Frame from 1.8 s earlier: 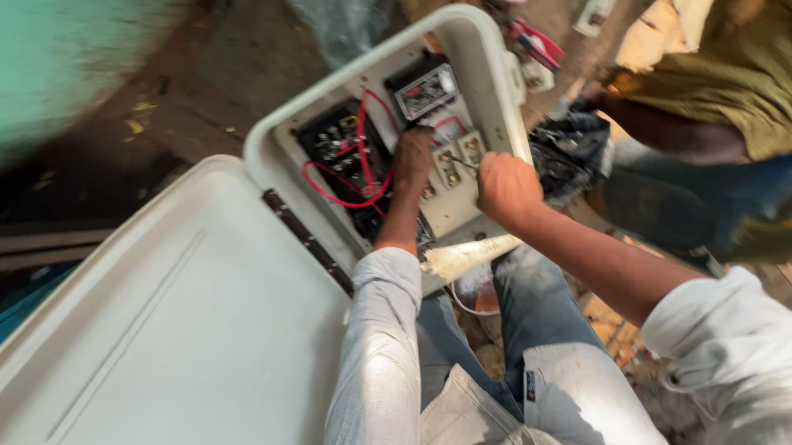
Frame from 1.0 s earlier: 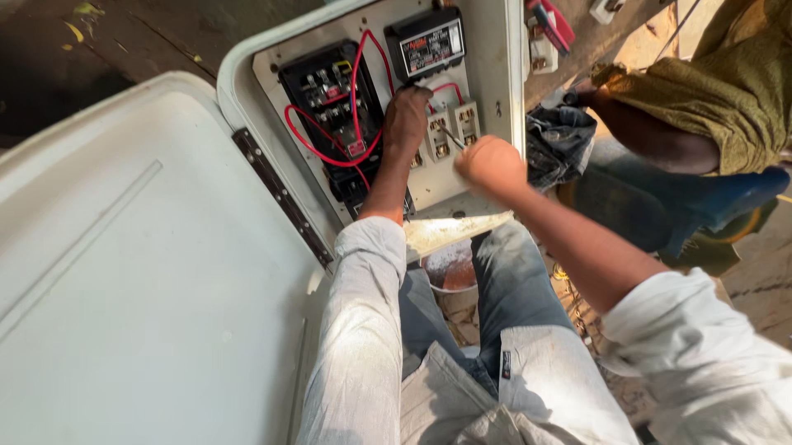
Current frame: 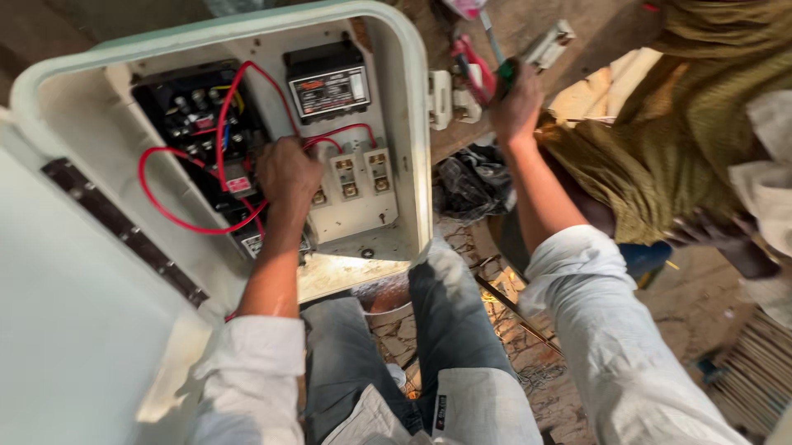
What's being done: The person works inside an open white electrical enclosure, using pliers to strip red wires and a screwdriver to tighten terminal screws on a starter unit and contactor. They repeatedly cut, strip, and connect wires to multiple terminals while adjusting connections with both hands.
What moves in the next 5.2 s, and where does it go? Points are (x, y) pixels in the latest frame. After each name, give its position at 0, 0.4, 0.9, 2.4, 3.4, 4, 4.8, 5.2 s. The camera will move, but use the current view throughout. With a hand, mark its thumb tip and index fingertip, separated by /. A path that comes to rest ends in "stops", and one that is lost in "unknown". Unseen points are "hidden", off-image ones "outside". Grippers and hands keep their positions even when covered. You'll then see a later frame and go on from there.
red-handled pliers: (468, 59) (468, 59) (468, 59) (369, 185) (360, 170) (365, 162) (502, 51) (491, 63)
long red wire: (204, 230) (212, 236) (201, 215) (190, 204) (198, 201) (217, 185) (214, 187) (215, 192)
left hand: (321, 145)/(304, 152) (311, 136)/(303, 140) (302, 139)/(300, 133) (304, 145)/(305, 136) (307, 147)/(310, 133) (313, 145)/(315, 141) stops
right hand: (503, 74)/(512, 60) (407, 160)/(405, 149) (333, 140)/(330, 131) (398, 240)/(398, 203) (366, 198)/(378, 192) (364, 199)/(376, 186) (492, 85)/(509, 60) (343, 159)/(336, 142)

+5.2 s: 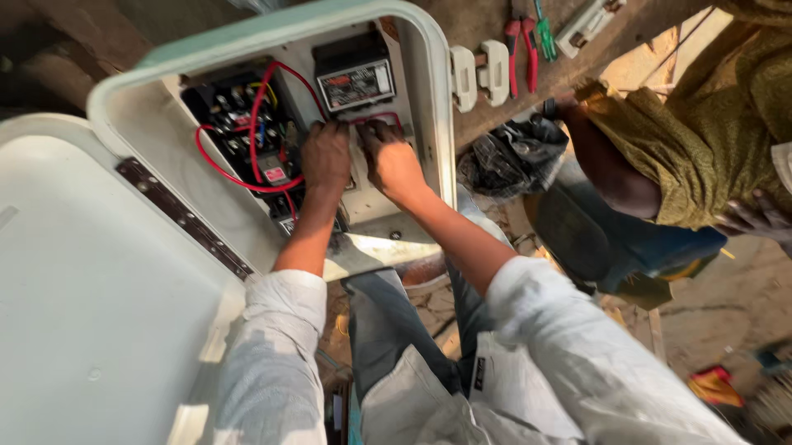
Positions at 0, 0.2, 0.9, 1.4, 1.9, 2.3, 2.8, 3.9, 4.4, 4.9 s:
red-handled pliers: (520, 37) (520, 37) (520, 37) (520, 37) (520, 37) (529, 32) (539, 33) (393, 166) (388, 159) (379, 160)
long red wire: (257, 188) (259, 185) (265, 182) (255, 137) (258, 140) (259, 156) (263, 157) (263, 156) (261, 125) (262, 81)
left hand: (343, 137)/(346, 133) (344, 138)/(348, 132) (334, 164)/(333, 159) (329, 154)/(326, 147) (333, 145)/(334, 139) (340, 152)/(338, 148) (340, 154)/(340, 149) (342, 152)/(338, 147) (341, 141)/(340, 141) (339, 98)/(328, 112)
right hand: (372, 151)/(366, 135) (367, 138)/(358, 122) (367, 133)/(357, 119) (374, 144)/(350, 121) (528, 77)/(542, 60) (541, 53)/(538, 51) (536, 51)/(542, 52) (402, 188)/(380, 173) (392, 182)/(384, 178) (378, 185)/(373, 181)

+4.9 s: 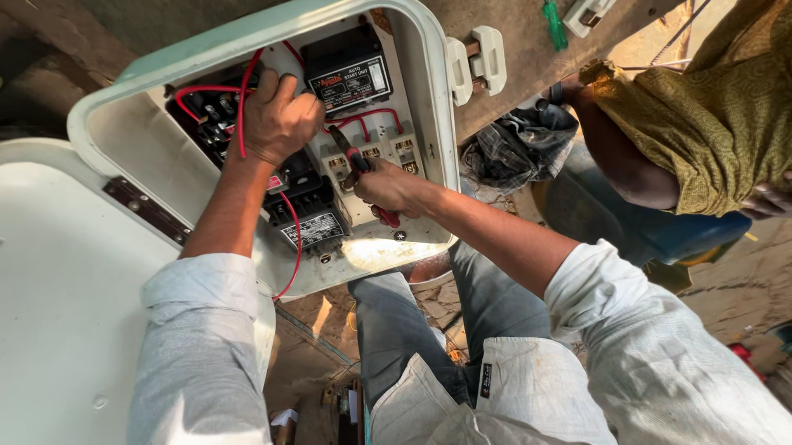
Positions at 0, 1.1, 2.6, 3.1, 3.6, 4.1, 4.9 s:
red-handled pliers: (361, 167) (525, 28) (491, 58) stops
arched red wire: (267, 43) (267, 43) (265, 73) (276, 68) (306, 88) (265, 73) (287, 51)
long red wire: (229, 89) (258, 148) (280, 101) (290, 95) (305, 106) (284, 96) (294, 79)
left hand: (314, 103)/(303, 119) (216, 157)/(205, 146) (231, 105)/(231, 88) (263, 93)/(257, 87) (280, 75)/(280, 79) (252, 107)/(250, 104) (269, 71)/(270, 79)
right hand: (361, 194)/(356, 190) (521, 58)/(530, 40) (306, 151)/(310, 142) (312, 145)/(314, 138) (315, 144)/(313, 141) (319, 147)/(308, 123) (323, 153)/(311, 124)

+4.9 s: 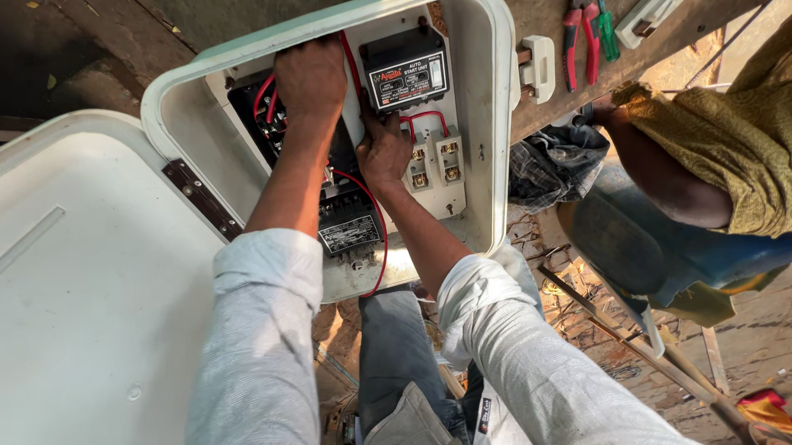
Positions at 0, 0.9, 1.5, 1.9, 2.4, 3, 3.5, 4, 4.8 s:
arched red wire: (343, 37) (342, 54) (342, 56) (341, 55) (257, 80) (280, 55) (294, 47) (301, 51) (312, 49)
long red wire: (351, 62) (353, 77) (352, 76) (352, 75) (269, 114) (277, 68) (289, 60) (308, 50) (315, 56)
left hand: (330, 51)/(328, 60) (332, 48)/(327, 44) (331, 47)/(326, 46) (326, 53)/(329, 49) (318, 52)/(320, 48) (269, 83)/(262, 68) (272, 109)/(275, 83) (281, 98)/(284, 64) (310, 106)/(304, 62)
right hand: (369, 138)/(362, 108) (370, 126)/(368, 113) (399, 133)/(392, 119) (404, 138)/(390, 120) (355, 58)/(357, 46) (332, 51)/(343, 52) (328, 50)/(342, 54) (321, 56)/(331, 55) (324, 62)/(338, 56)

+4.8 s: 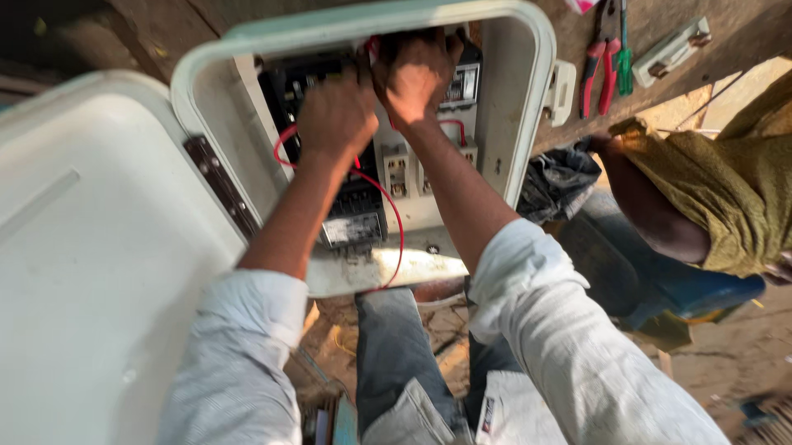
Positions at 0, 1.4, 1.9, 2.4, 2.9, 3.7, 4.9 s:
arched red wire: (371, 44) (364, 49) (372, 54) (349, 47) (334, 53) (330, 52) (326, 55)
long red wire: (370, 52) (340, 74) (335, 78) (328, 72) (305, 67) (330, 73) (329, 69)
left hand: (357, 99)/(358, 56) (329, 82)/(320, 81) (285, 90)/(296, 62) (288, 101)/(287, 87) (274, 78)/(274, 78) (294, 109)/(288, 105) (299, 107)/(287, 104)

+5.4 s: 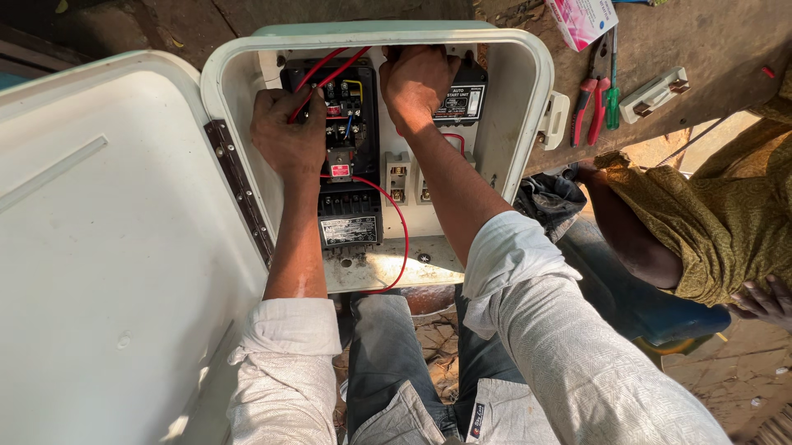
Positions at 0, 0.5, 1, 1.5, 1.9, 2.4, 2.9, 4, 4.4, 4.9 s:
red-handled pliers: (593, 89) (593, 89) (599, 77) (485, 217) (385, 177) (378, 178) (371, 170) (389, 441) outside outside
arched red wire: (339, 51) (366, 43) (378, 34) stops
long red wire: (350, 61) (376, 60) (440, 62) (387, 95) (341, 110) (335, 116) (336, 113) outside stops
thin looped red wire: (406, 234) (406, 234) (406, 234) (406, 234) (406, 234) (406, 234) (406, 234) (256, 297) (243, 364) (393, 402)
left hand: (316, 94)/(306, 88) (326, 99)/(314, 95) (364, 130)/(353, 124) (350, 160)/(344, 157) (337, 172)/(332, 169) (335, 173)/(329, 174) (327, 169)/(328, 170) outside outside outside
right hand: (389, 61)/(406, 64) (462, 142)/(463, 123) (588, 116)/(602, 98) (490, 231)/(467, 205) (425, 218)/(404, 198) (385, 216)/(384, 196) (391, 207)/(388, 199) outside outside outside

